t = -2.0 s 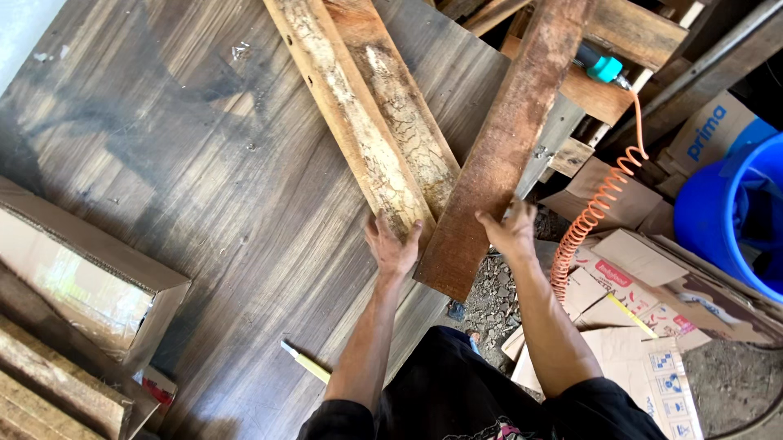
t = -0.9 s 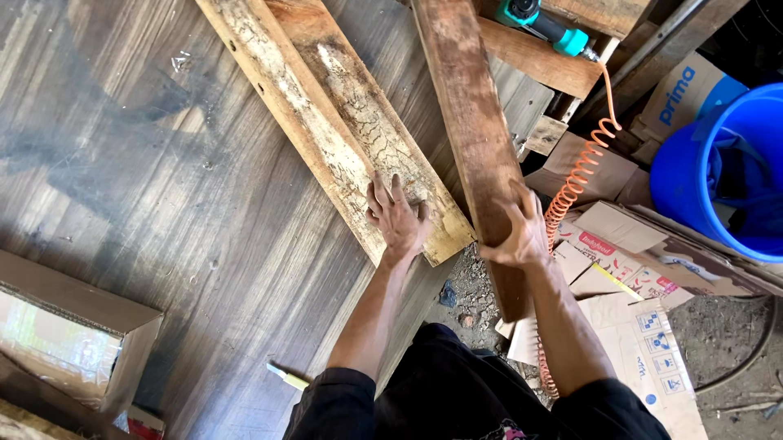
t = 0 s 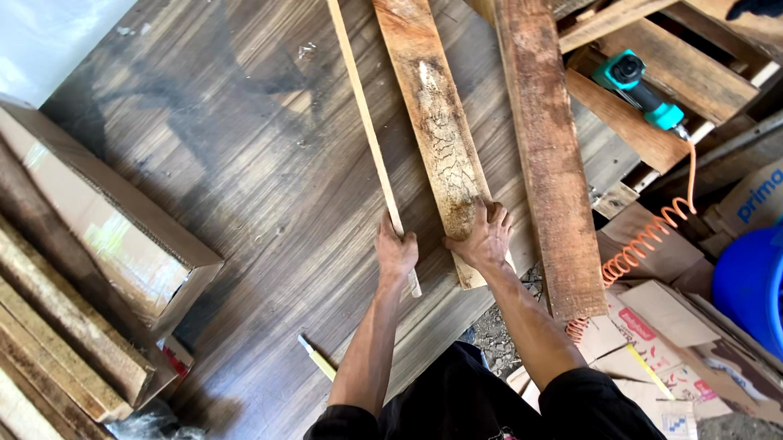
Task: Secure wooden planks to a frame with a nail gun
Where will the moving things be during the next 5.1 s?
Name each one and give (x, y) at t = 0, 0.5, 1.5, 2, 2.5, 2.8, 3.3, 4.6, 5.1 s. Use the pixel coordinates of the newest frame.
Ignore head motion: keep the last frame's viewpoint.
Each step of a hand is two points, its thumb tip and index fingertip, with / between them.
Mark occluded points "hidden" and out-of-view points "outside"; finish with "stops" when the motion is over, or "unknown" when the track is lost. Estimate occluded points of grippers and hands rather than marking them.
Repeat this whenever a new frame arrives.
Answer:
narrow pale plank with nail holes: (365, 116) (299, 138) (283, 144) (290, 145) (291, 141) (288, 136) (292, 138) (261, 140) (277, 134)
pale orange plank with black veins: (434, 110) (377, 118) (303, 137) (309, 141) (311, 135) (308, 131) (308, 133) (333, 104) (333, 104)
left hand: (411, 238)/(390, 207) (371, 253)/(348, 226) (340, 242)/(328, 229) (346, 244)/(334, 230) (349, 238)/(335, 226) (346, 232)/(332, 219) (348, 230)/(331, 216) (356, 258)/(331, 243) (466, 239)/(448, 216)
right hand: (443, 243)/(477, 201) (404, 254)/(431, 206) (348, 230)/(344, 206) (347, 234)/(345, 204) (343, 222)/(342, 193) (340, 216)/(339, 188) (337, 222)/(338, 191) (450, 214)/(469, 191) (522, 215)/(585, 192)

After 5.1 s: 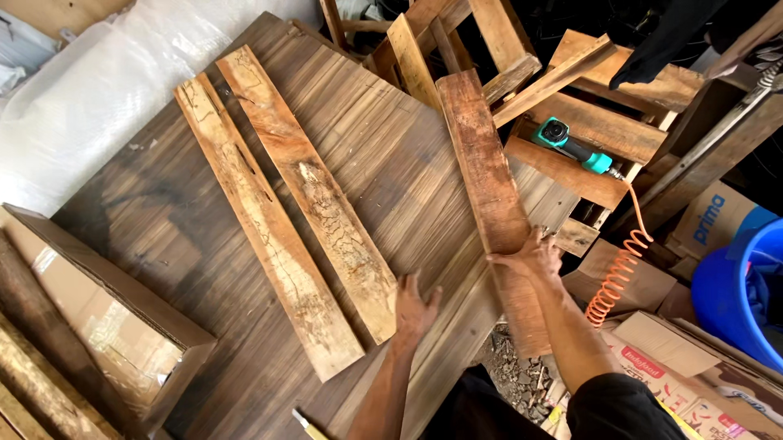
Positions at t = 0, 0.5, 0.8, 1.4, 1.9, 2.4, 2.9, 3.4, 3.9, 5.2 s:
dark reddish-brown plank: (493, 205) (469, 197) (454, 196) (432, 229) (433, 241) (421, 245) (414, 245) (408, 248) (407, 242) (410, 241)
narrow pale plank with nail holes: (261, 222) (261, 222) (261, 222) (257, 221) (255, 227) (217, 266) (220, 278) (210, 275) (208, 271) (208, 267)
left hand: (441, 288)/(422, 270) (473, 331)/(443, 280) (452, 324)/(428, 280) (356, 359)/(302, 362) (329, 355)/(323, 363) (333, 380)/(315, 367) (342, 388)/(310, 368) (329, 379)/(297, 360) (327, 377)/(302, 359) (323, 378)/(301, 355)
right hand: (486, 259)/(537, 232) (473, 296)/(462, 233) (454, 309)/(404, 269) (384, 332)/(339, 289) (378, 336)/(340, 290) (377, 335)/(330, 301) (376, 344)/(331, 309) (367, 346)/(325, 306) (375, 333)/(326, 305) (376, 332)/(330, 305)

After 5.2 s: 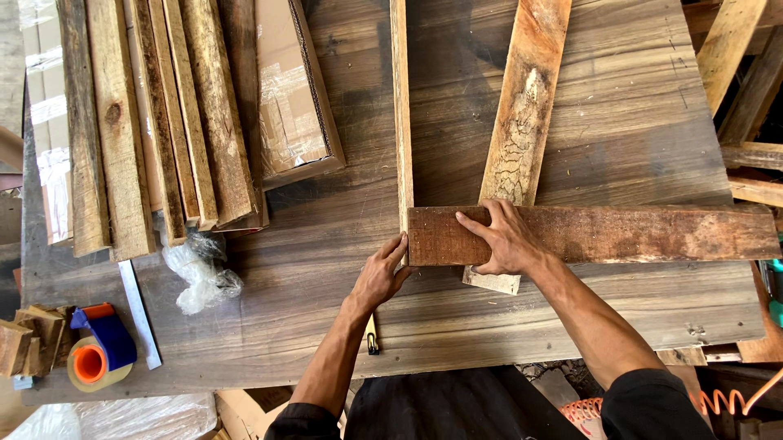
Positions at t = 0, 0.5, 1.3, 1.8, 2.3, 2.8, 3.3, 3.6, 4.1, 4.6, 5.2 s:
dark reddish-brown plank: (593, 233) (588, 234) (589, 234) (592, 236) (589, 231) (590, 232) (588, 231) (586, 229) (587, 227) (594, 225) (553, 228)
narrow pale plank with nail holes: (403, 100) (401, 103) (403, 106) (403, 102) (401, 103) (400, 104) (401, 100) (401, 103) (398, 101) (409, 73) (409, 73)
left hand: (411, 268)/(409, 236) (419, 271)/(404, 229) (430, 273)/(409, 225) (423, 274)/(409, 225) (421, 272)/(407, 224) (420, 272)/(406, 224) (419, 235)/(407, 216) (418, 235)/(405, 223) (412, 243)/(401, 236) (431, 233)/(411, 213) (602, 304)/(612, 262)
right hand: (476, 271)/(459, 218) (473, 272)/(454, 217) (478, 273)/(460, 219) (477, 272)/(460, 218) (477, 270)/(457, 215) (475, 270)/(457, 217) (472, 271)/(456, 214) (471, 271)/(454, 215) (464, 271)/(455, 212) (461, 248)/(469, 212) (636, 299)/(610, 262)

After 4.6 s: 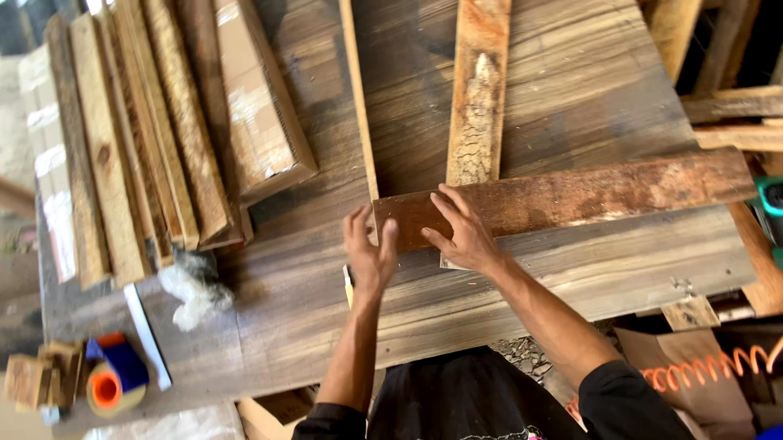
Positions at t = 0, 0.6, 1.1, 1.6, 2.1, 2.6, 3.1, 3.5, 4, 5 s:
dark reddish-brown plank: (569, 197) (549, 201) stops
teal nail gun with orange air hose: (772, 214) (772, 214) (772, 214) (772, 214) (775, 217) (773, 216) (779, 214) outside (766, 167) (444, 163)
left hand: (390, 220)/(370, 204) (547, 261)/(559, 221) (692, 261)/(692, 244) outside outside/(749, 187) outside/(749, 189) outside/(741, 177) outside (652, 202)/(627, 205) (397, 225)/(375, 221)
right hand: (423, 231)/(429, 197) (589, 254)/(567, 224) (735, 260)/(761, 260) (752, 243)/outside (754, 232)/(773, 224) (754, 230)/(774, 217) (773, 226)/outside outside outside/(745, 154) (456, 193)/(461, 178)

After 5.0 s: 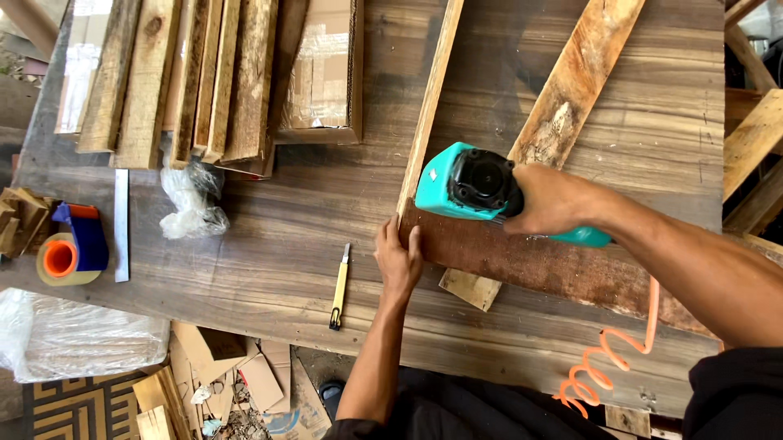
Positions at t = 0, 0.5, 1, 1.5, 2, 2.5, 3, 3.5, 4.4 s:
teal nail gun with orange air hose: (495, 196) (480, 189) (478, 184) (478, 185) (498, 205) (505, 191) (493, 196) (492, 191) (480, 182)
left hand: (417, 230)/(397, 216) (406, 226)/(400, 219) (406, 227)/(375, 218) (407, 226)/(364, 217) (430, 240)/(374, 231) (430, 236)/(402, 227) (430, 237)/(393, 228) (430, 236)/(401, 230) (431, 236)/(400, 234)
right hand: (498, 232)/(508, 218) (493, 219)/(495, 208) (494, 214)/(498, 206) (490, 221)/(492, 211) (498, 241)/(503, 222) (498, 223)/(503, 211) (494, 228)/(502, 219) (492, 225)/(499, 212) (485, 215)/(496, 201)

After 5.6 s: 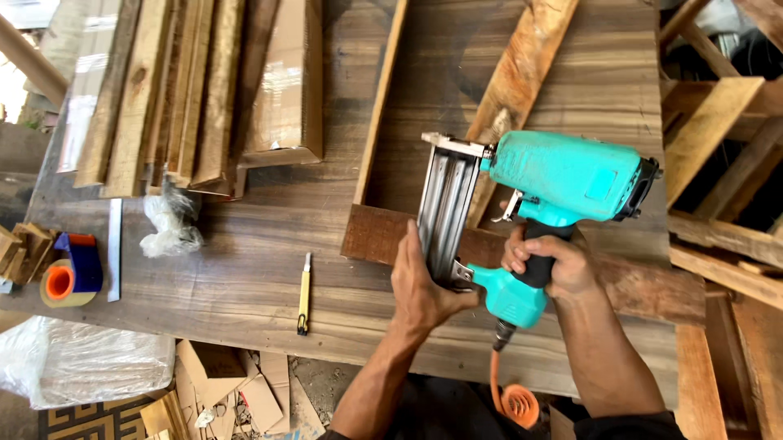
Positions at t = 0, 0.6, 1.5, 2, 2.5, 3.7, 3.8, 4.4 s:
teal nail gun with orange air hose: (538, 208) (547, 234) (234, 250) (172, 254) (130, 248) (116, 245) stops
left hand: (477, 288)/(411, 218) (488, 323)/(422, 243) (232, 325)/(213, 334) (169, 314)/(166, 332) (142, 304)/(148, 327) (24, 302)/(24, 307) (3, 295)/(1, 297) (42, 279)/(36, 275)
right hand: (528, 247)/(523, 253) (546, 265)/(539, 271) (238, 267)/(243, 271) (180, 271)/(193, 252) (122, 276)/(155, 228) (43, 285)/(36, 261) (8, 290)/outside outside

